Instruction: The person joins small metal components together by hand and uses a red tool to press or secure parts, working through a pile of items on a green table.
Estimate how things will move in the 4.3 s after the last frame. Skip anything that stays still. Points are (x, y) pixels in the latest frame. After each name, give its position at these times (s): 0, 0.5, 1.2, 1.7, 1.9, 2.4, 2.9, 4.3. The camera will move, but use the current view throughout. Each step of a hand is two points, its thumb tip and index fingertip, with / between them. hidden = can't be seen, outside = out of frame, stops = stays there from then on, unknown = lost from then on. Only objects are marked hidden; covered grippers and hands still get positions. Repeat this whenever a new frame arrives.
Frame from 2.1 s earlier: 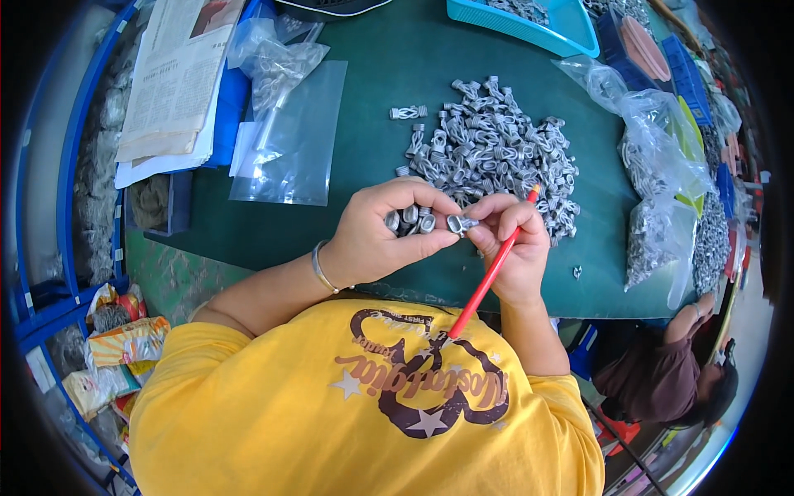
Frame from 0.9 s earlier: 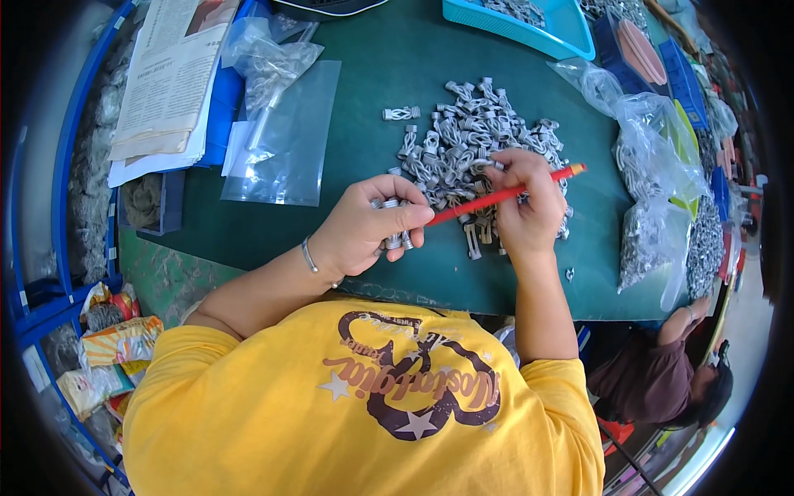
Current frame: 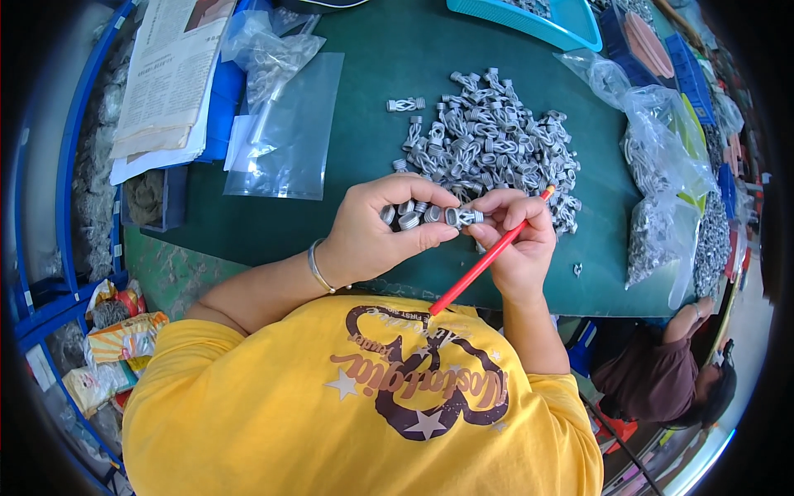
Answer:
red pencil: (494, 252) (480, 272) (507, 245) (522, 258) (506, 257) (502, 264) (483, 210) (442, 265)
bunch of grey metal parts: (407, 216) (405, 232) (402, 205) (405, 216) (401, 211) (406, 219) (384, 216) (403, 212)
grey metal knot part: (463, 217) (420, 221) hidden hidden hidden hidden hidden hidden
grey metal knot part: hidden hidden (458, 201) (462, 219) (456, 217) (464, 212) (394, 214) hidden
left hand: (446, 233)/(447, 205) (424, 200)/(443, 196) (434, 219)/(432, 191) (440, 235)/(441, 211) (439, 226)/(439, 203) (438, 214)/(446, 200) (396, 182)/(408, 172) (401, 158)/(445, 174)
right hand: (474, 227)/(505, 220) (453, 232)/(490, 236) (486, 198)/(510, 205) (498, 198)/(510, 210) (491, 210)/(511, 214) (469, 236)/(513, 244) (490, 199)/(485, 191) (402, 248)/(424, 236)

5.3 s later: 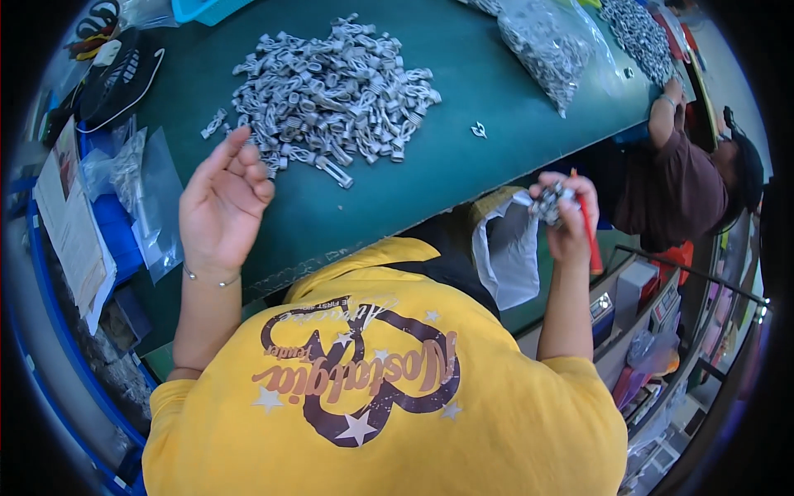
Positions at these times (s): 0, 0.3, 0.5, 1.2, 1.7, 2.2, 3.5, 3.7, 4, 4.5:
red pencil: (588, 226) (549, 229) (587, 183) (326, 191) (335, 197) (324, 205) (269, 147) (271, 183) (264, 204) (295, 190)
grey metal knot part: hidden hidden (240, 175) (283, 188) (289, 201) (276, 194) (224, 226) (237, 216) hidden hidden
grey metal knot part: hidden hidden hidden (245, 180) (245, 180) (245, 180) (245, 180) (245, 180) (230, 197) (254, 187)
left hand: (220, 148)/(250, 125) (216, 152)/(225, 137) (229, 179)/(223, 168) (263, 203)/(248, 196) (272, 218)/(255, 199) (253, 215)/(249, 190) (215, 209)/(223, 207) (192, 205)/(214, 188) (199, 202)/(203, 188) (236, 207)/(240, 191)
right hand: (557, 202)/(563, 185) (536, 209)/(542, 208) (571, 141)/(573, 144) (295, 187)/(311, 170) (295, 189)/(316, 172) (284, 210)/(306, 199) (265, 139)/(259, 130) (271, 179)/(263, 176) (244, 211)/(250, 196) (260, 181)/(277, 176)

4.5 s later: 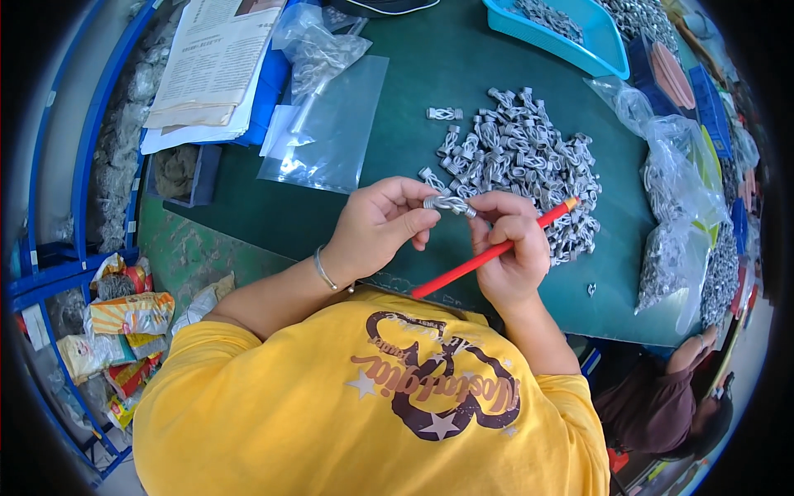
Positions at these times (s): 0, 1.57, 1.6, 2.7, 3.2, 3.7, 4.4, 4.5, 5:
red pencil: (496, 249) (483, 234) (486, 234) (472, 221) (501, 247) (509, 266) (505, 208) (488, 188) (516, 242)
bunch of grey metal parts: hidden (396, 212) (396, 211) (393, 224) (419, 218) (412, 224) (413, 234) (414, 229) (428, 217)
grey metal knot part: hidden hidden hidden hidden (460, 214) (464, 232) hidden hidden hidden
left hand: (429, 208)/(437, 197) (426, 223)/(430, 190) (428, 225)/(432, 192) (411, 189)/(411, 192) (448, 230)/(450, 204) (452, 242)/(453, 217) (439, 198)/(441, 200) (441, 200)/(436, 201) (462, 230)/(460, 208)
right hand: (470, 212)/(495, 228) (467, 205)/(483, 209) (468, 207)/(485, 211) (473, 217)/(468, 205) (477, 231)/(496, 232) (486, 236)/(508, 235) (490, 191)/(504, 192) (490, 180)/(499, 176) (505, 203)/(526, 211)

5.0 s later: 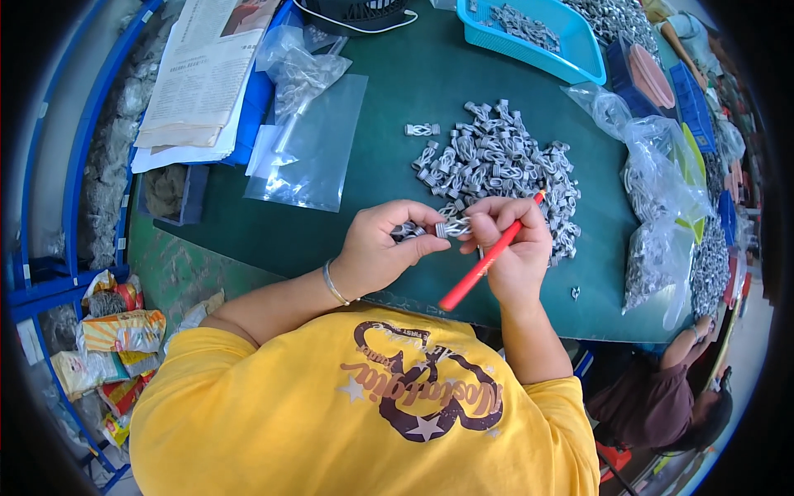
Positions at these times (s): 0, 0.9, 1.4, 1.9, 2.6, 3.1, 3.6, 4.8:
red pencil: (494, 252) (493, 281) (467, 234) (491, 261) (494, 253) (505, 215) (497, 256) (452, 223)
bunch of grey metal parts: (407, 231) (411, 240) (377, 213) (392, 233) (395, 246) (391, 225) (397, 230) hidden
grey metal knot part: (454, 228) (428, 229) hidden hidden hidden hidden hidden hidden
grey metal knot part: hidden hidden (439, 213) (448, 235) hidden hidden hidden hidden
grey metal knot part: hidden hidden hidden hidden hidden (484, 185) (449, 229) hidden
left hand: (441, 243)/(438, 221) (417, 205)/(434, 199) (404, 204)/(407, 194) (427, 242)/(430, 221) (409, 210)/(421, 206) (424, 223)/(427, 207) (433, 239)/(432, 217) unknown
right hand: (482, 214)/(502, 220) (460, 243)/(485, 258) (454, 227)/(463, 226) (470, 235)/(494, 237) (470, 232)/(493, 239) (484, 197)/(503, 200) (477, 228)/(496, 226) (446, 220)/(448, 212)

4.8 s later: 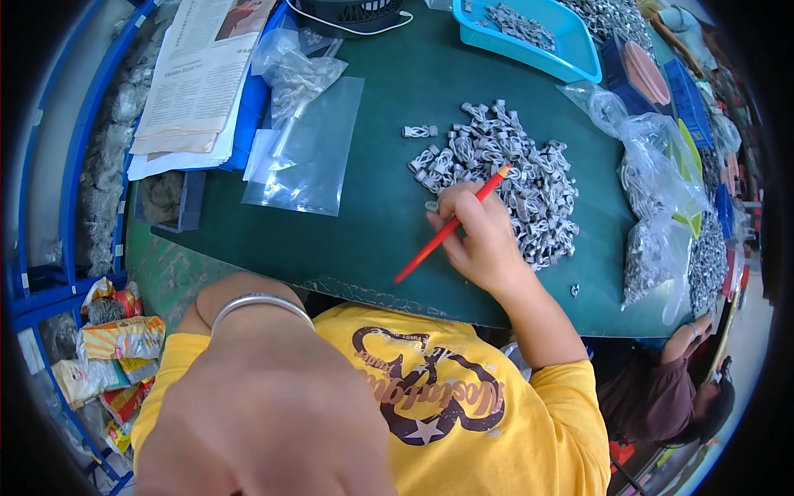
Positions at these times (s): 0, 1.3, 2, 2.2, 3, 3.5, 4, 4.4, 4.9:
red pencil: (453, 224) (497, 268) (495, 289) (493, 288) (486, 218) (498, 261) (488, 260) (499, 272) (441, 253)
bunch of grey metal parts: hidden (405, 228) (409, 234) (412, 246) (389, 223) (393, 226) (403, 236) (401, 232) (425, 226)
grey metal knot part: (434, 207) (460, 236) (456, 246) (456, 249) hidden hidden hidden hidden hidden
grey metal knot part: hidden hidden hidden hidden (460, 188) (445, 228) (453, 238) (462, 238) hidden
right hand: (447, 222)/(449, 214) (478, 245)/(505, 242) (451, 267)/(503, 277) (447, 267)/(500, 274) (467, 201)/(482, 203) (484, 227)/(498, 228) (465, 242)/(492, 237) (463, 250)/(511, 250) (417, 242)/(419, 217)

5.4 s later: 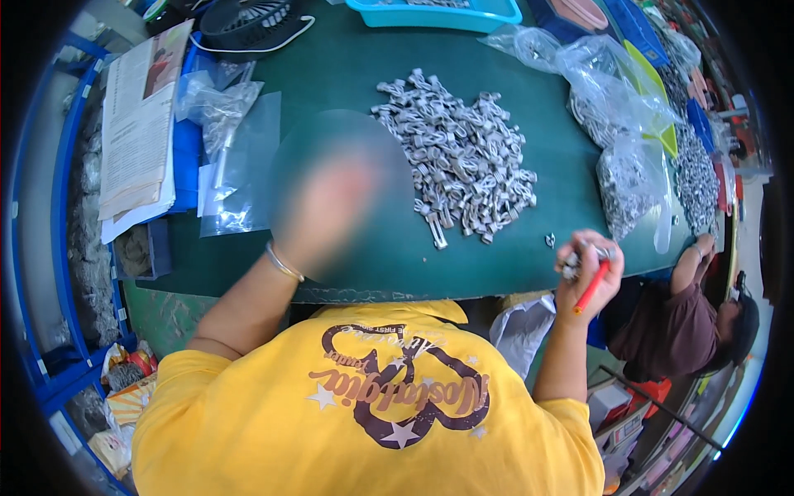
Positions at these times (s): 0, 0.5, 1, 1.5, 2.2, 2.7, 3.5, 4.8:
red pencil: (593, 285) (573, 319) (428, 210) (435, 235) (444, 242) (439, 235) (417, 226) (427, 202)
grey metal knot part: hidden hidden hidden (385, 209) (395, 208) (395, 206) (326, 209) (331, 197)
grey metal knot part: hidden hidden hidden hidden hidden hidden (374, 214) (378, 188)
left hand: (369, 191)/(375, 169) (367, 182)/(367, 166) (366, 215)/(362, 181) (369, 215)/(363, 187) (371, 218)/(376, 196) (372, 222)/(374, 206) (364, 215)/(357, 195) (357, 195)/(356, 185)
right hand: (582, 244)/(587, 245) (571, 309)/(575, 314) (412, 202)/(426, 198) (411, 213)/(432, 209) (404, 221)/(449, 220) (407, 218)/(453, 207) (400, 216)/(414, 215) (406, 189)/(419, 181)

